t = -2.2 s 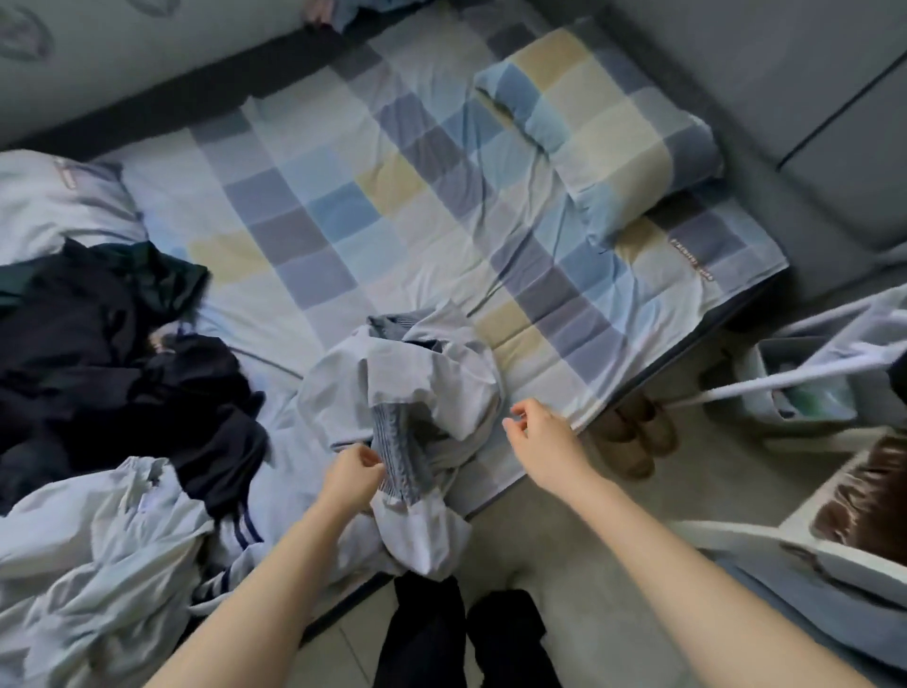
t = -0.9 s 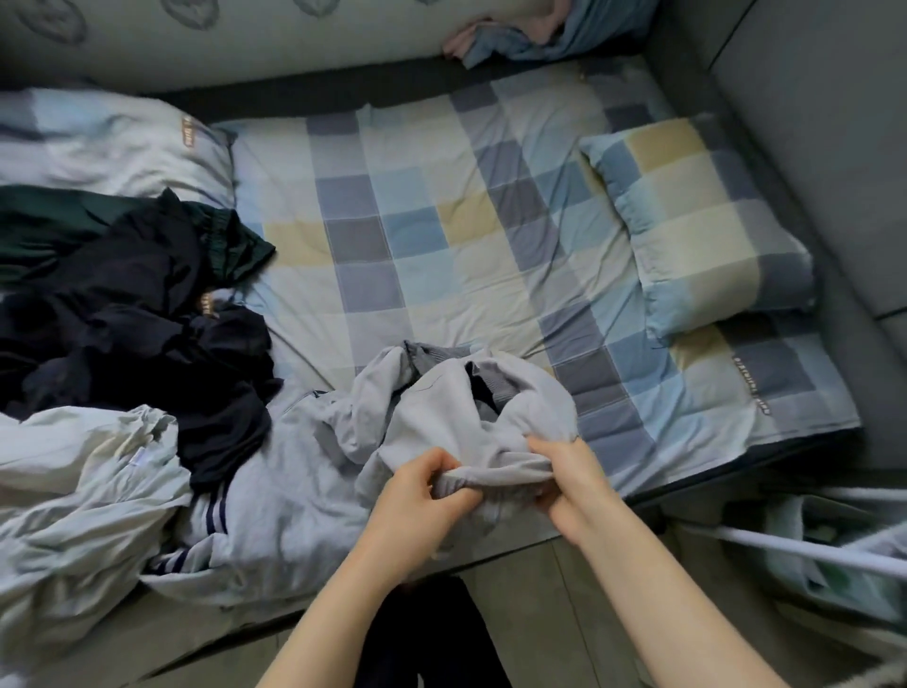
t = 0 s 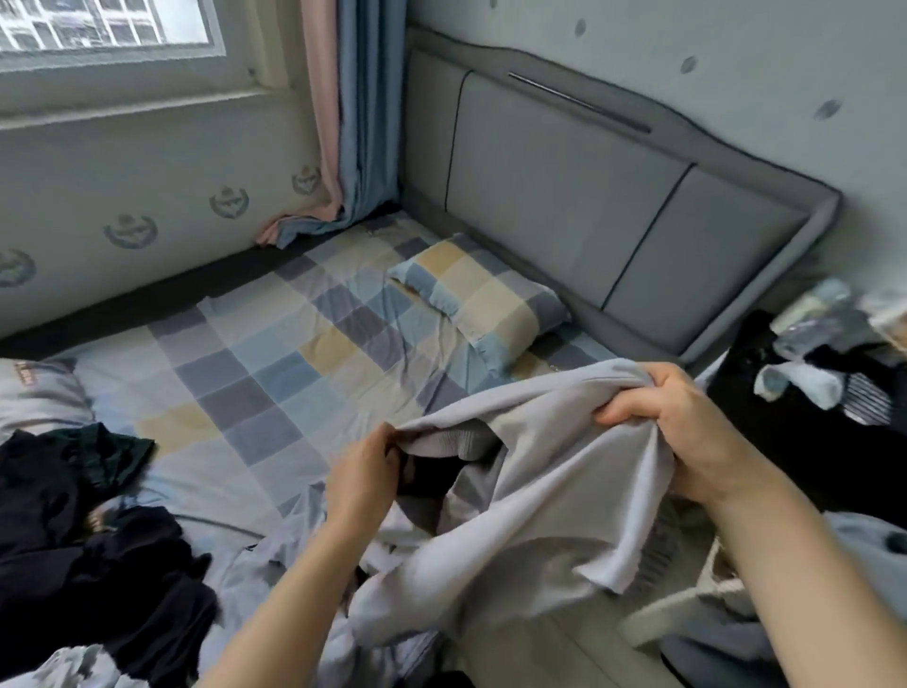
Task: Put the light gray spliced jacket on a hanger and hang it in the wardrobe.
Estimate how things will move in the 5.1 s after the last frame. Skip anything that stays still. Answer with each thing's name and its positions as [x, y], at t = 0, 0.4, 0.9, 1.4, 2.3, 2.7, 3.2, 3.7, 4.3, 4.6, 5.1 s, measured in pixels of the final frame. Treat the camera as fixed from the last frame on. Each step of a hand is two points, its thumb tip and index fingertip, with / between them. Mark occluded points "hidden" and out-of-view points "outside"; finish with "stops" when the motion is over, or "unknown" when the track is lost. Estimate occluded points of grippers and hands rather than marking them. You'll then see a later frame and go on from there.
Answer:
light gray spliced jacket: [517, 496] [536, 528] [656, 618] outside outside outside hidden hidden hidden hidden hidden
left hand: [387, 452]/[399, 439] [434, 318]/[441, 326] outside [871, 490]/[844, 504] outside outside unknown
right hand: [599, 425]/[568, 400] [728, 437]/[756, 453] [745, 512]/[771, 525] outside unknown

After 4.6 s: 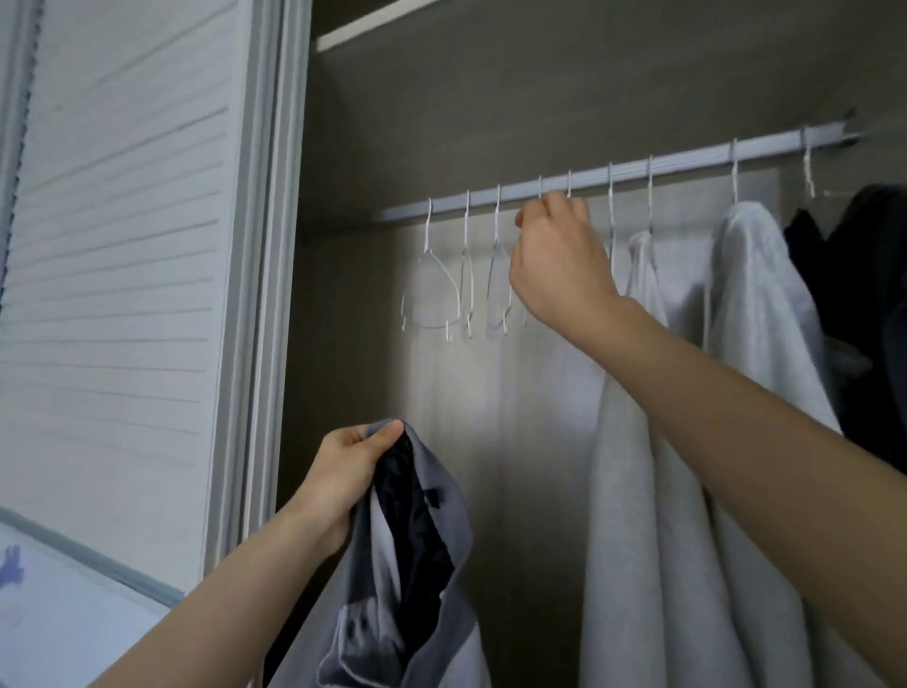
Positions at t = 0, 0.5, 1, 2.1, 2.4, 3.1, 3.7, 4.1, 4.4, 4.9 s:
light gray spliced jacket: [397, 589] [397, 574] [393, 590] outside outside outside outside outside outside outside
white wire hanger: [612, 255] [608, 268] [612, 261] outside outside outside outside [466, 681] [470, 655] [613, 669]
left hand: [401, 425]/[413, 446] [404, 431]/[412, 449] [395, 467]/[389, 487] [357, 614]/[359, 615] [369, 603]/[365, 608] [491, 617]/[429, 633] [503, 559]/[472, 612] [419, 542]/[396, 601] [468, 587]/[442, 634] [536, 650]/[472, 658]
right hand: [539, 237]/[532, 212] [597, 241]/[618, 210] [594, 232]/[582, 244] outside outside outside outside outside outside outside

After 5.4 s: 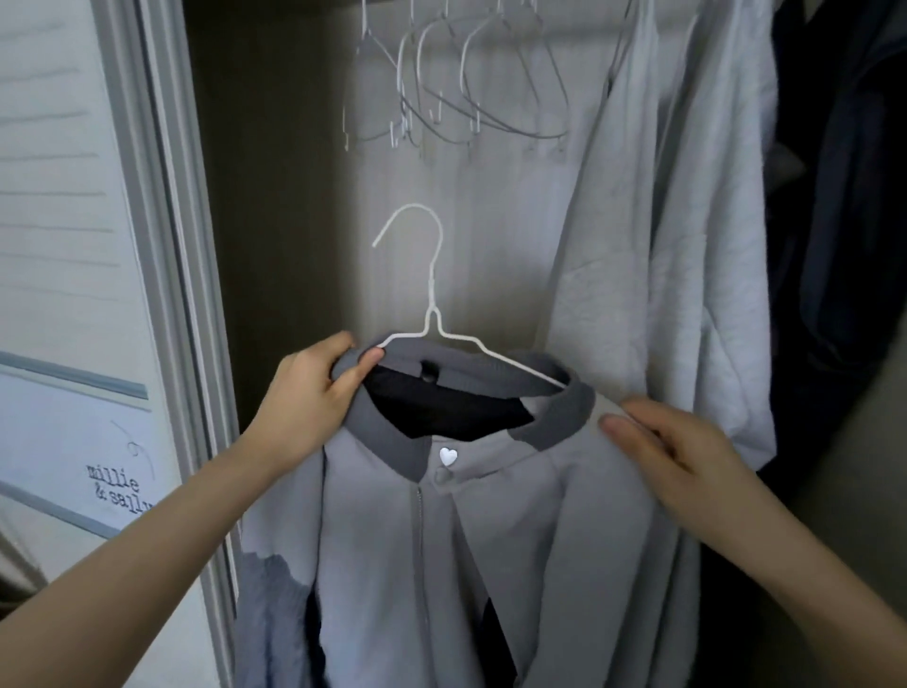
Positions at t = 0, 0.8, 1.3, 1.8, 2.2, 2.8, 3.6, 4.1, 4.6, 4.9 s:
light gray spliced jacket: [453, 539] [494, 394] [560, 310] [549, 240] [508, 230] [486, 265] [491, 337] [667, 638] stops
white wire hanger: [437, 340] [425, 153] outside outside outside outside outside hidden hidden hidden
left hand: [376, 353]/[353, 382] [434, 222]/[446, 227] [539, 131]/[559, 132] [568, 220]/[509, 93] [492, 196]/[501, 172] [452, 250]/[458, 240] [413, 448]/[418, 414] unknown
right hand: [597, 419]/[640, 463] [554, 157]/[521, 173] outside outside outside [517, 91]/[522, 21] [437, 378]/[458, 290] unknown

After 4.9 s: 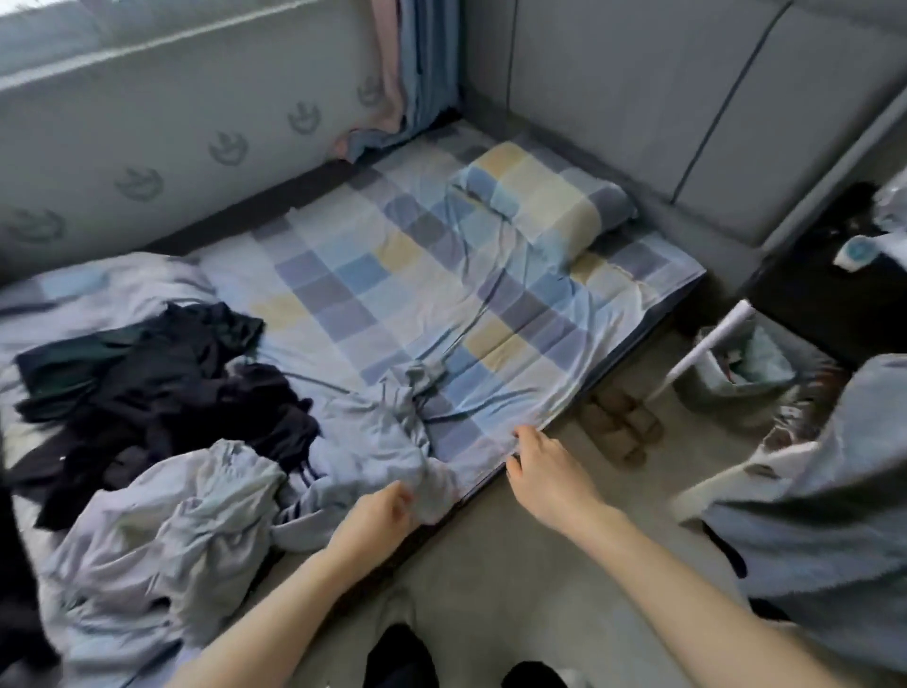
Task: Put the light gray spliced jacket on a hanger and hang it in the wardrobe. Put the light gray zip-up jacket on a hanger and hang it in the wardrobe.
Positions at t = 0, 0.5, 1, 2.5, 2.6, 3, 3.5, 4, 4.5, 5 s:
light gray zip-up jacket: [368, 454] [368, 454] [369, 451] [528, 462] [543, 485] [667, 601] outside outside outside hidden
left hand: [407, 506]/[410, 509] [292, 498]/[285, 497] [308, 508]/[302, 509] [508, 469]/[562, 454] [539, 480]/[598, 465] [681, 427]/[699, 408] outside outside unknown
right hand: [514, 452]/[516, 436] [349, 461]/[364, 470] [344, 471]/[339, 480] unknown

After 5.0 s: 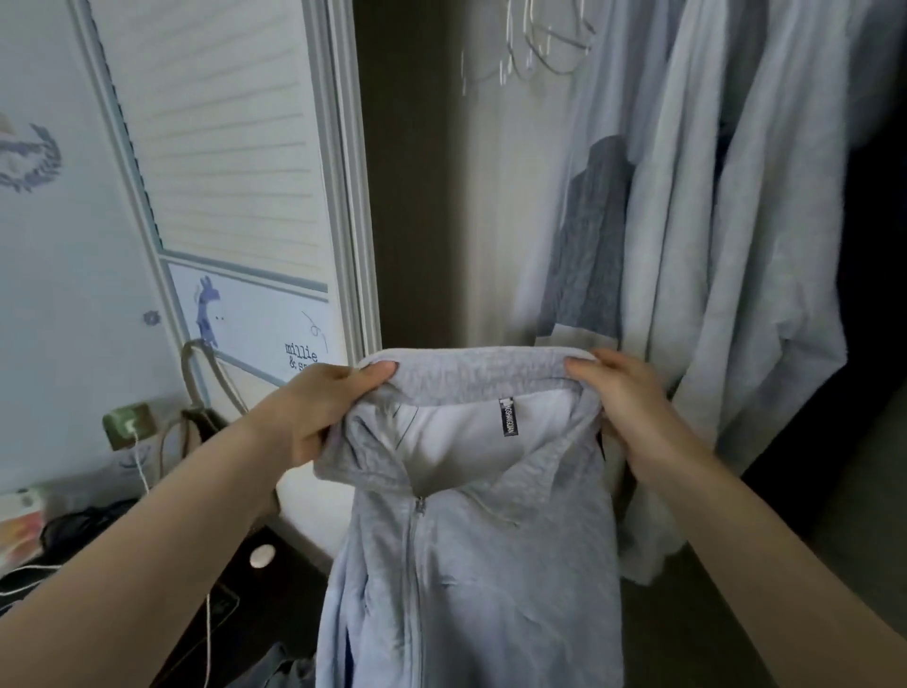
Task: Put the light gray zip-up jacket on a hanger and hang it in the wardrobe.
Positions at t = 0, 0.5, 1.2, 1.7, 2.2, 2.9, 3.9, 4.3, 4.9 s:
light gray zip-up jacket: [475, 539] [437, 429] [419, 302] [434, 287] [420, 301] [401, 395] [412, 383] [404, 394] [418, 418]
white wire hanger: hidden outside outside outside outside [497, 153] [589, 58] [515, 167] [474, 306]
left hand: [397, 362]/[389, 402] [385, 264]/[383, 300] [411, 120]/[402, 147] [427, 150]/[420, 195] [416, 166]/[402, 217] [396, 233]/[380, 262] [420, 240]/[407, 274] [401, 242]/[388, 276] [444, 246]/[433, 287]
right hand: [561, 361]/[554, 371] [507, 329]/[536, 346] outside outside outside [542, 154]/[521, 152] [663, 102]/[630, 109] [688, 149]/[651, 189] [603, 318]/[582, 350]

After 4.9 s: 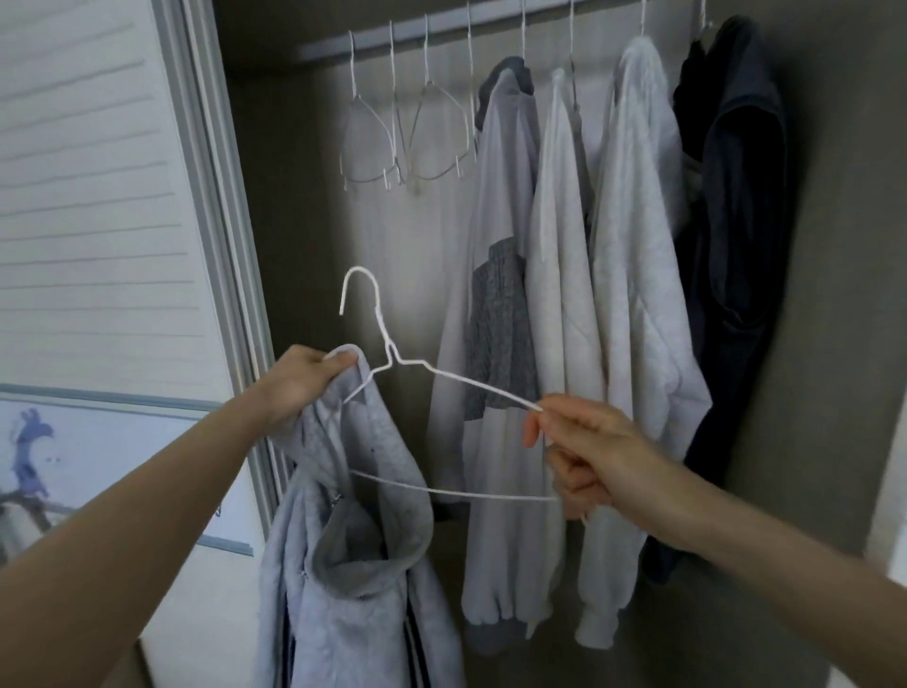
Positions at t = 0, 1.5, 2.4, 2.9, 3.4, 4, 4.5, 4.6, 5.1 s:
light gray zip-up jacket: [354, 546] [349, 671] outside [313, 684] [328, 677] [375, 605] [383, 622] [379, 603] [368, 581]
white wire hanger: [418, 426] [425, 547] [259, 523] [288, 524] [233, 452] [350, 377] [364, 439] [363, 413] [328, 352]
left hand: [358, 350]/[350, 392] [391, 456]/[379, 482] [207, 485]/[158, 529] [261, 515]/[227, 540] [189, 428]/[205, 456] [214, 485]/[192, 405] [134, 429]/[133, 457] [148, 405]/[138, 440] [233, 376]/[213, 415]
right hand: [540, 415]/[529, 450] [494, 504]/[473, 516] [485, 521]/[505, 528] [488, 434]/[497, 440] [414, 459]/[416, 456] [444, 379]/[469, 422] [467, 418]/[519, 439] [463, 402]/[512, 430] [435, 362]/[471, 408]

